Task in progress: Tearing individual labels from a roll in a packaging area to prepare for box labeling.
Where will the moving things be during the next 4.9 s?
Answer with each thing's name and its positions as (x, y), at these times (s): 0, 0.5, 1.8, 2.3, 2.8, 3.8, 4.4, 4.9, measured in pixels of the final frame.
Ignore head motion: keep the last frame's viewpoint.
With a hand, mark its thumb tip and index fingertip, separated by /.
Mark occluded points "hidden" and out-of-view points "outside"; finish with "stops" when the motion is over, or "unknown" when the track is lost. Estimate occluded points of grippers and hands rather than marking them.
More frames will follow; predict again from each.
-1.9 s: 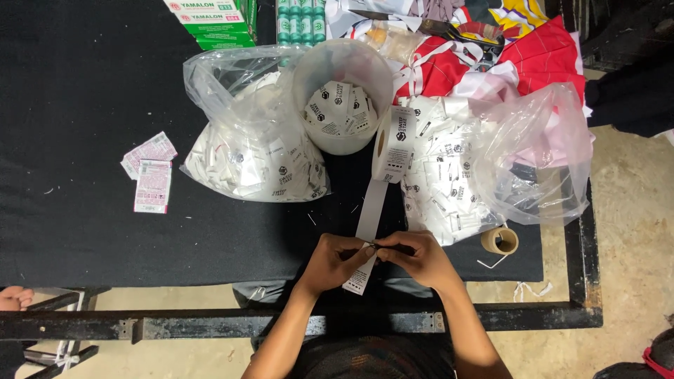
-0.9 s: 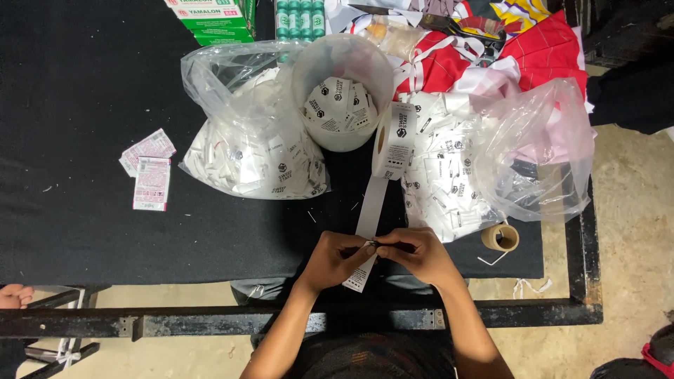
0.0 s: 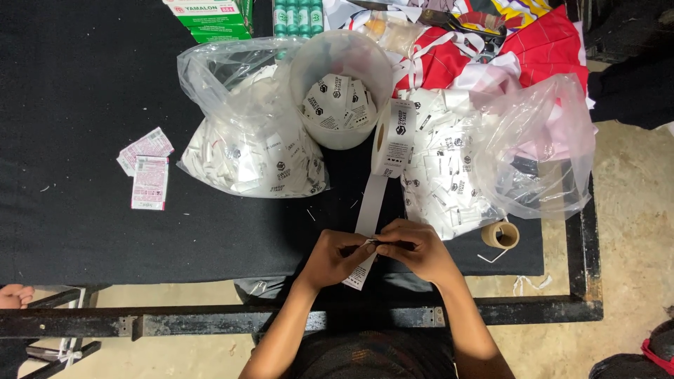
white printed label: (359, 266) (360, 268) (360, 268) (358, 268) (359, 261) (359, 251) (359, 256) (363, 253)
small black thread snips: (383, 243) (383, 243) (384, 245) (382, 244) (396, 239) (413, 243) (405, 231) (408, 223)
left hand: (375, 246)/(375, 258) (373, 247)/(376, 256) (372, 246)/(377, 258) (372, 246)/(375, 259) (372, 239)/(378, 248) (371, 233)/(370, 230) (374, 238)/(369, 238) (368, 237)/(363, 241)
right hand: (377, 243)/(372, 239) (377, 243)/(371, 239) (376, 245)/(371, 241) (375, 245)/(370, 241) (384, 244)/(379, 235) (392, 245)/(391, 258) (379, 230)/(377, 235) (384, 223)/(385, 232)

